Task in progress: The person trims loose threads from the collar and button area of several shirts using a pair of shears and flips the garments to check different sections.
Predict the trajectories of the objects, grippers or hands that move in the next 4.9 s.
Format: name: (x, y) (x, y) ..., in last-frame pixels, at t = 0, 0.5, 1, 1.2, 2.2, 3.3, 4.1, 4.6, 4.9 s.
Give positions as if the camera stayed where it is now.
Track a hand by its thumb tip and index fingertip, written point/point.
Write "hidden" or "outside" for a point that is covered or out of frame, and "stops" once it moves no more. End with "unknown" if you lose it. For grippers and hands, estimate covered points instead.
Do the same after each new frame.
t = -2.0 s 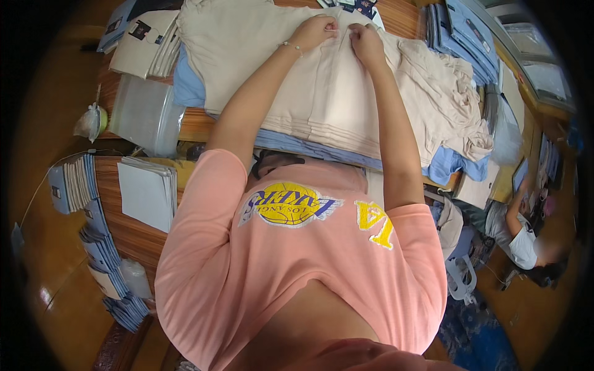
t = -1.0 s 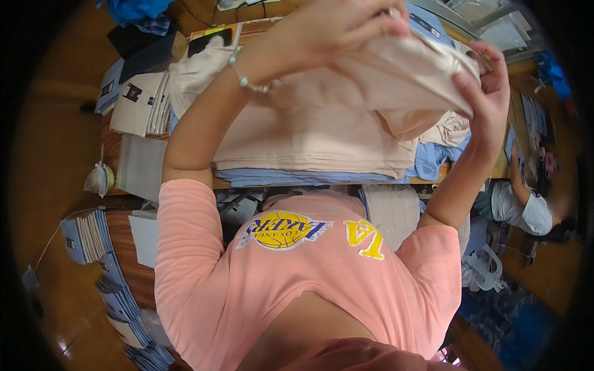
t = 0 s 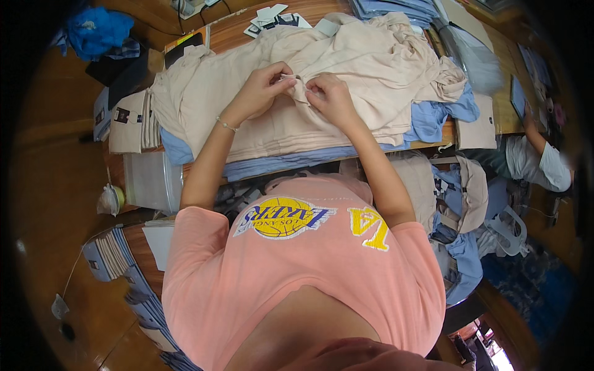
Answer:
cream button-up shirt: (343, 70) (341, 68) (343, 71) (348, 72) (339, 88) (335, 59) (421, 241) (477, 258) (469, 222)
left hand: (294, 81)/(292, 80) (277, 97)/(276, 86) (298, 88)/(296, 82) (311, 99)/(311, 94) (310, 129)/(310, 123) (304, 81)/(294, 75) (369, 96)/(383, 99) (469, 150)/(468, 149) (424, 140)/(420, 143)
right hand: (311, 93)/(311, 86) (289, 106)/(291, 96) (337, 89)/(339, 85) (354, 102)/(356, 99) (353, 142)/(357, 137) (423, 81)/(426, 77) (474, 345)/(483, 335) (467, 295)/(469, 295) (449, 278)/(451, 277)

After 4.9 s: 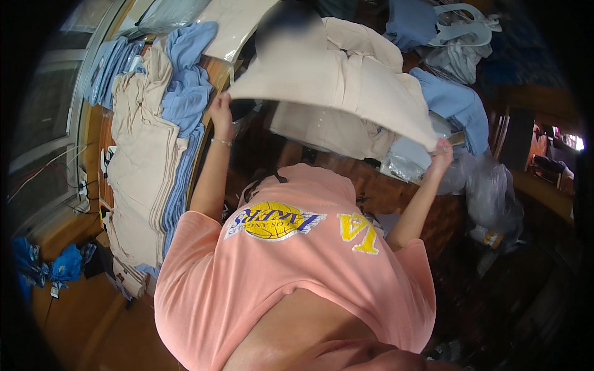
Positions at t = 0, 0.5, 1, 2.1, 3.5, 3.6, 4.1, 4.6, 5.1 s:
cream button-up shirt: (334, 85) (186, 166) stops
cream button-up shirt: (144, 162) (144, 162) (144, 162) (144, 162) (145, 183) (144, 183) (98, 185) (138, 156) (114, 172)
left hand: (225, 93)/(230, 96) (248, 150)/(249, 150) (129, 212)/(129, 205) (140, 203)/(130, 198) (109, 190)/(106, 186) (105, 192)/(102, 189) (72, 225)/(68, 219) (137, 202)/(136, 198) (74, 207)/(75, 206)
right hand: (438, 142)/(440, 139) (388, 132)/(386, 131) (145, 159)/(140, 152) (150, 181)/(142, 173) (112, 186)/(109, 178) (121, 192)/(117, 184) (69, 195)/(68, 189) (139, 188)/(135, 184) (75, 173)/(77, 170)

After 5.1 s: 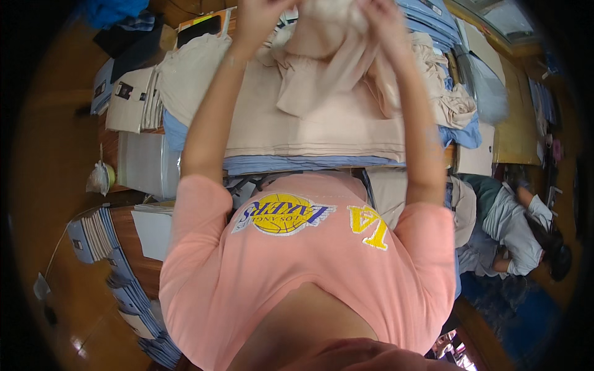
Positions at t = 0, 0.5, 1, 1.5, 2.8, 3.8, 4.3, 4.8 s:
cream button-up shirt: (329, 51) (322, 69) (329, 67) stops
black smartphone: (200, 30) (200, 30) (193, 31) (217, 30) (269, 21) (268, 17) (187, 20) (130, 57)
left hand: outside (302, 107)/(301, 106) (223, 27)/(217, 21) (214, 37)/(216, 24) (237, 26)/(236, 23) (262, 32)/(262, 6) (183, 39)/(183, 15) (134, 60)/(142, 38)
right hand: (362, 4)/(361, 5) (344, 105)/(346, 101) (315, 124)/(309, 108) (325, 129)/(317, 114) (327, 129)/(318, 114) (328, 127)/(320, 115) (329, 127)/(322, 115) (333, 127)/(327, 114)

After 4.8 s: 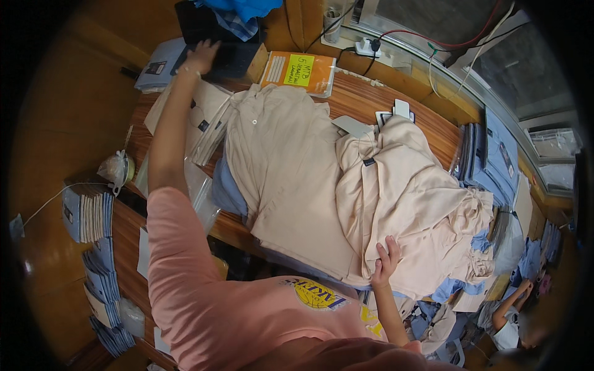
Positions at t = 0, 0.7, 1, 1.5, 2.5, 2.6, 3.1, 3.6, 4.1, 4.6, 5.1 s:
cream button-up shirt: (404, 195) (404, 195) (404, 195) (404, 195) (404, 195) (404, 195) (404, 195) (399, 209) (410, 201) (407, 198) (401, 206)
black smartphone: (198, 58) (211, 61) (211, 61) (211, 61) hidden hidden hidden hidden hidden hidden hidden
black pen: hidden (308, 73) (310, 78) (314, 85) (167, 268) (166, 270) hidden hidden hidden hidden hidden
left hand: (200, 64)/(219, 40) (299, 45)/(306, 38) (311, 69)/(316, 58) (311, 84)/(314, 79) (175, 265)/(169, 259) (173, 265)/(165, 259) (329, 227)/(336, 218) (351, 266)/(359, 259) (402, 223)/(410, 218) (374, 250)/(382, 239) (368, 257)/(370, 250)
right hand: (380, 259)/(379, 244) (375, 257)/(374, 243) (375, 258)/(374, 244) (376, 257)/(375, 244) (381, 246)/(380, 233) unknown

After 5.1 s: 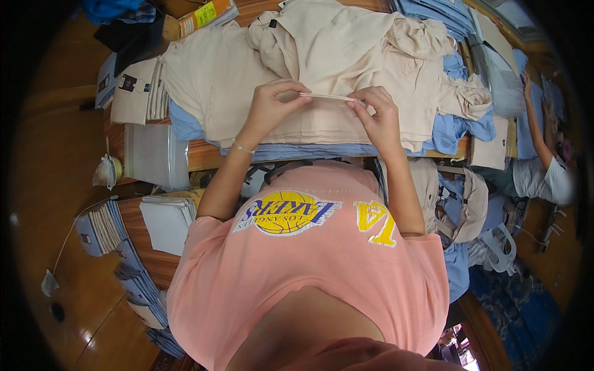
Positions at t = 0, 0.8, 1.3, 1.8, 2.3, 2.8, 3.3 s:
cream button-up shirt: (332, 54) (329, 56) (330, 55) (324, 45) (334, 77) (328, 83) (328, 84)
left hand: (308, 99)/(306, 92) (311, 101)/(311, 93) (309, 97)/(309, 90) (238, 80)/(243, 77) (278, 48)/(282, 33) (320, 71)/(318, 63) (313, 79)/(308, 73)
right hand: (350, 105)/(353, 98) (354, 106)/(356, 102) (353, 107)/(355, 101) (378, 43)/(382, 41) (426, 88)/(432, 87) (337, 65)/(332, 60) (331, 79)/(333, 73)

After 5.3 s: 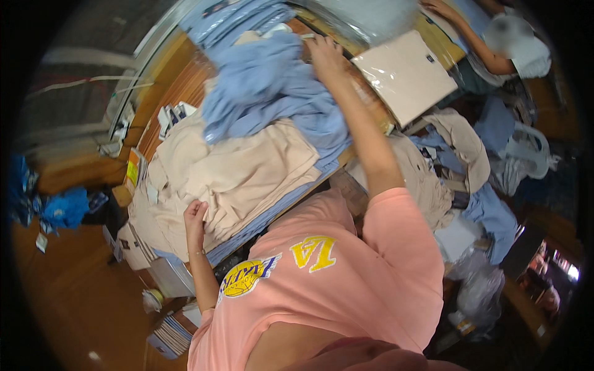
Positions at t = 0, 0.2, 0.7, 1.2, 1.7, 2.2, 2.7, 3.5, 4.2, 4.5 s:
cream button-up shirt: (232, 172) (227, 171) (220, 168) (195, 195) (204, 194) (198, 194) (196, 196) (197, 196) (122, 188) (101, 214)
small thread shears: hidden hidden hidden (359, 109) (241, 190) (232, 191) (228, 192) (232, 186) (139, 154) (62, 114)
bunch of light blue shirts: (269, 93) (292, 82) (305, 73) (291, 86) stops
left hand: (205, 204)/(206, 208) (205, 208)/(207, 207) (206, 211)/(208, 199) (198, 198)/(204, 183) (222, 208)/(215, 187) (222, 208)/(222, 201) (219, 204)/(223, 205) (208, 204)/(199, 185) (48, 221)/(37, 199) (63, 263)/(48, 247)
right hand: (307, 51)/(301, 44) (324, 66)/(320, 58) (347, 87)/(348, 80) (347, 117)/(350, 106) (228, 197)/(232, 196) (220, 198)/(225, 199) (218, 200)/(223, 200) (220, 196)/(225, 193) (130, 172)/(130, 156) (66, 132)/(61, 119)

